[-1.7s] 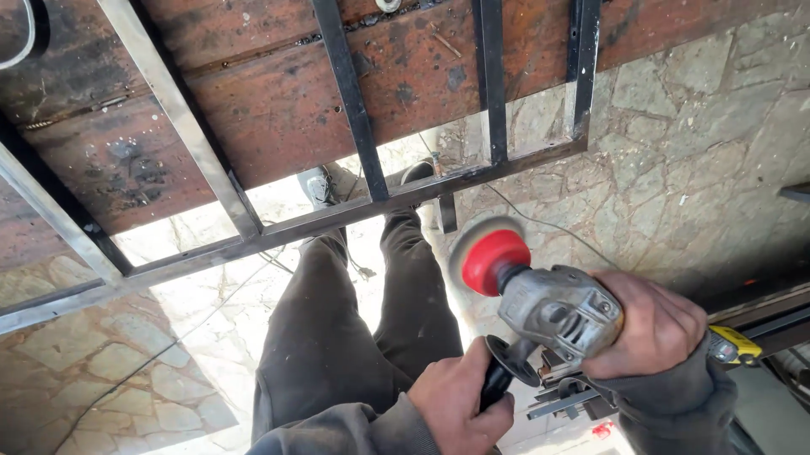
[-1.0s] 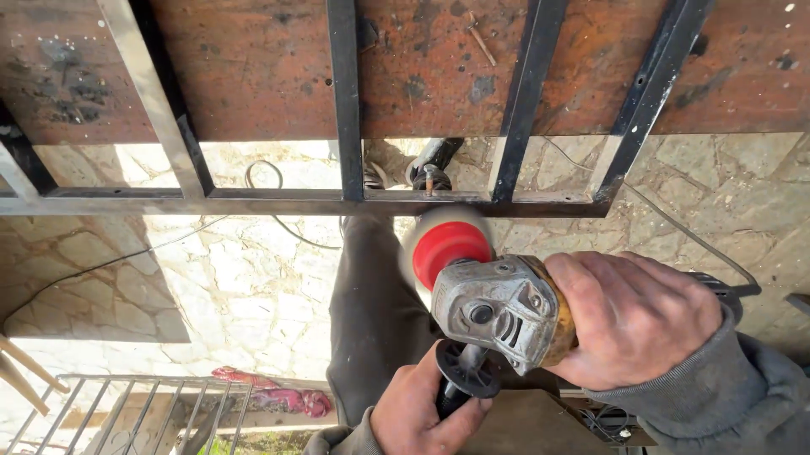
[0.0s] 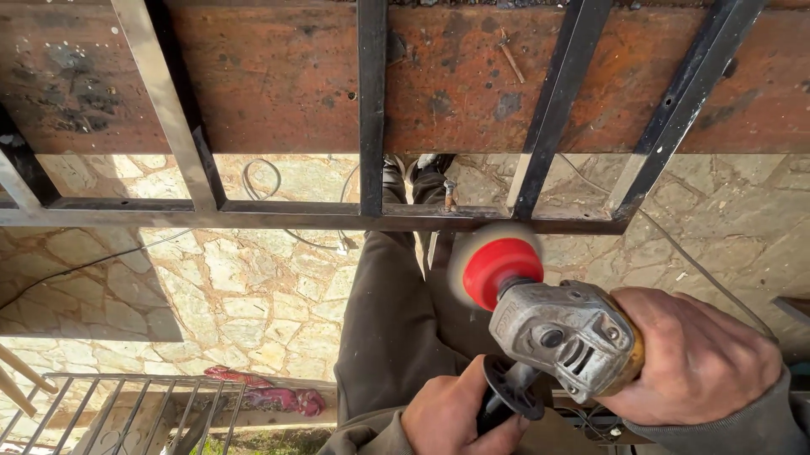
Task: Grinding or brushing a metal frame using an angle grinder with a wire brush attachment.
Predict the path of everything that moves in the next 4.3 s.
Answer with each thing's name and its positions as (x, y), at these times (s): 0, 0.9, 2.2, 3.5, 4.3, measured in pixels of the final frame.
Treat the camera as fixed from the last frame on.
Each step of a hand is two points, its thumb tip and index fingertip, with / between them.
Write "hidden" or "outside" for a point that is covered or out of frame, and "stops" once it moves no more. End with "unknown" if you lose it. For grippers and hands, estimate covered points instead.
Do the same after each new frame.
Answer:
angle grinder with red wire cup brush: (557, 331) (508, 319) (553, 324) (555, 308) (580, 295)
left hand: (515, 422)/(513, 372) (493, 415)/(485, 368) (508, 410)/(510, 374) (527, 410)/(524, 358) (530, 394)/(528, 344)
right hand: (579, 339)/(621, 284) (545, 323)/(589, 271) (569, 333)/(625, 283) (581, 330)/(627, 257) (592, 329)/(641, 242)

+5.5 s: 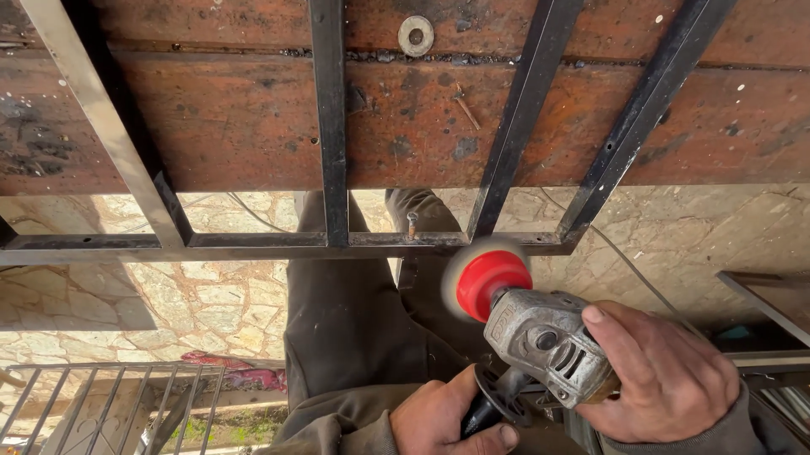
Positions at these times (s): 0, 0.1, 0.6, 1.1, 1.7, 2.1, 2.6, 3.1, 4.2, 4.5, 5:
angle grinder with red wire cup brush: (547, 339) (544, 339) (543, 329) (551, 320) (547, 325) (520, 332) (518, 319) (509, 314) (562, 305) (563, 299) (549, 306)
left hand: (507, 438)/(510, 372) (506, 433)/(512, 365) (491, 401)/(474, 385) (491, 392)/(464, 369) (484, 395)/(466, 368) (455, 414)/(436, 377) (457, 404)/(436, 370) (442, 410)/(432, 363) (482, 398)/(470, 344) (501, 401)/(483, 337) (502, 415)/(496, 340)
right hand: (563, 367)/(603, 309) (558, 370)/(602, 305) (542, 365)/(605, 298) (542, 362)/(615, 291) (528, 370)/(608, 304) (505, 365)/(581, 298) (504, 360)/(584, 290) (500, 348)/(573, 269) (546, 343)/(618, 274) (566, 330)/(627, 256) (570, 335)/(615, 241)

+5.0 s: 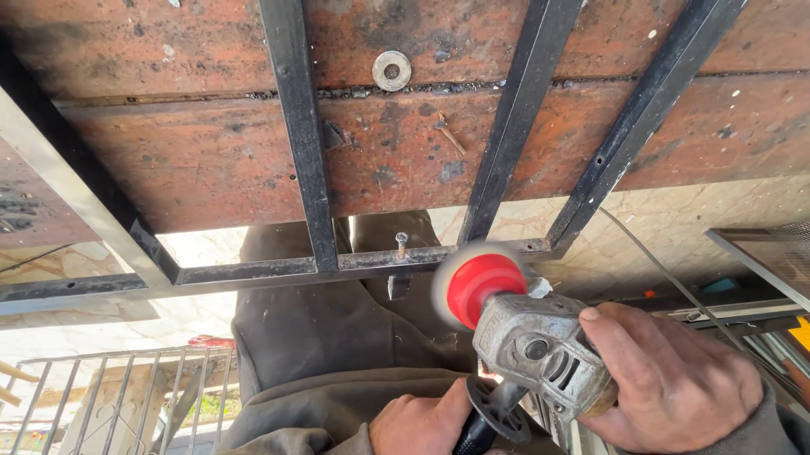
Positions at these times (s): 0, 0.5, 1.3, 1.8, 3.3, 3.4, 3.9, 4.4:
angle grinder with red wire cup brush: (537, 348) (541, 341) (536, 335) (543, 335) (580, 288) (583, 277) (570, 290) (562, 291)
left hand: (495, 451)/(487, 369) (496, 447)/(484, 368) (494, 436)/(485, 358) (482, 437)/(472, 376) (503, 422)/(476, 332) (494, 411)/(467, 339) (483, 404)/(453, 332) (477, 415)/(454, 340)
right hand: (557, 385)/(599, 306) (558, 379)/(602, 298) (568, 372)/(600, 283) (561, 360)/(601, 284) (569, 330)/(641, 249) (564, 319)/(653, 245) (549, 326)/(640, 255) (542, 336)/(650, 255)

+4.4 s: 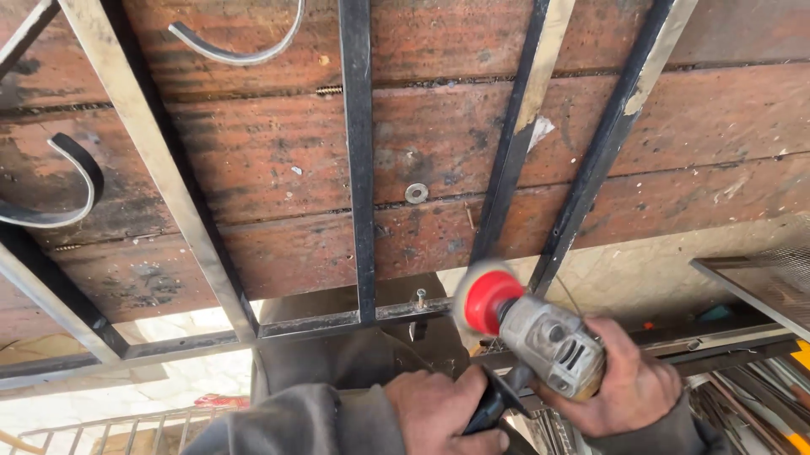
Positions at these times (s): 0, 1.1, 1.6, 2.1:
angle grinder with red wire cup brush: (551, 341) (561, 358) (554, 429) outside
left hand: (496, 440)/(474, 383) (445, 407)/(472, 360) outside/(491, 415) outside/(424, 450)
right hand: (541, 378)/(607, 313) (524, 355)/(601, 330) unknown

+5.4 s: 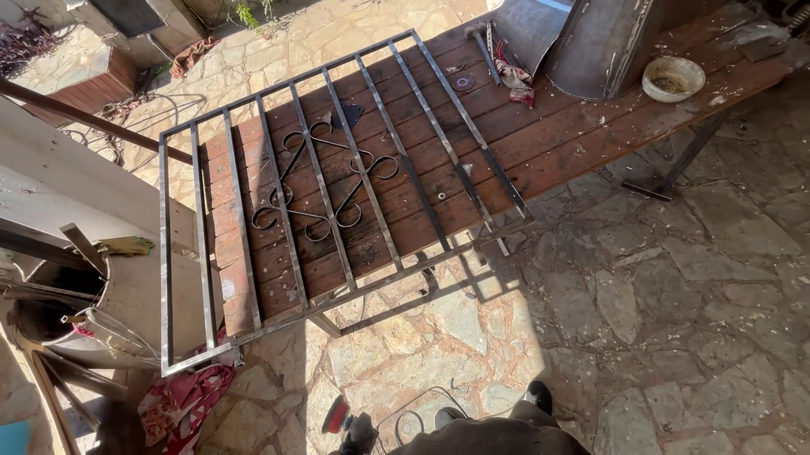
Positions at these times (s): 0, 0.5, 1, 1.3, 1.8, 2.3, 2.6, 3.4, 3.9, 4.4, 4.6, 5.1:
angle grinder with red wire cup brush: (356, 434) (356, 434) (356, 434) (569, 377) (715, 324) (594, 268) (585, 289) (591, 314) stops

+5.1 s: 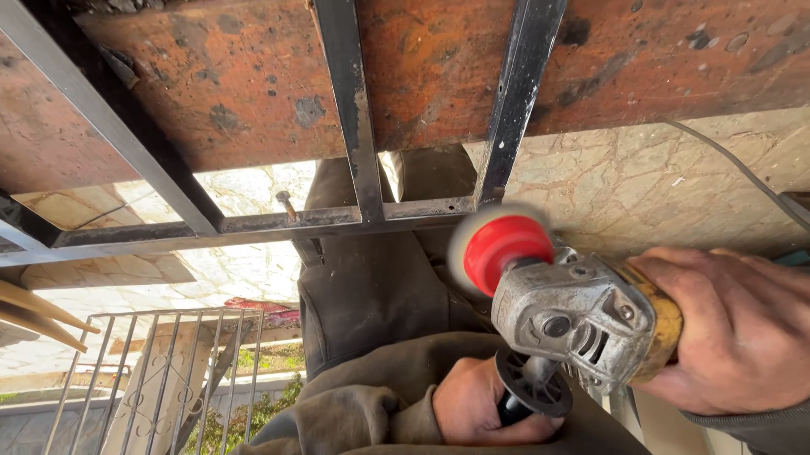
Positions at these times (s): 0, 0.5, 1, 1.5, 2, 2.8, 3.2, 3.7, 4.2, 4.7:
angle grinder with red wire cup brush: (576, 316) (583, 311) (582, 296) (573, 295) (583, 289) (568, 291) (617, 256) (620, 238) (632, 203) (698, 110)
left hand: (552, 425)/(549, 402) (554, 426)/(549, 403) (547, 416)/(550, 376) (546, 424)/(546, 397) (545, 406)/(551, 375) (539, 402)/(542, 382) (554, 401)/(561, 370) (542, 372)/(554, 343) (540, 350)/(544, 327) (419, 264)/(484, 181)
right hand: (590, 317)/(649, 260) (598, 312)/(660, 250) (601, 307)/(670, 232) (600, 314)/(662, 224) (596, 297)/(660, 220) (602, 288)/(667, 203) (617, 269)/(698, 194) (617, 253)/(706, 165) (637, 209)/(749, 114) (636, 195)/outside

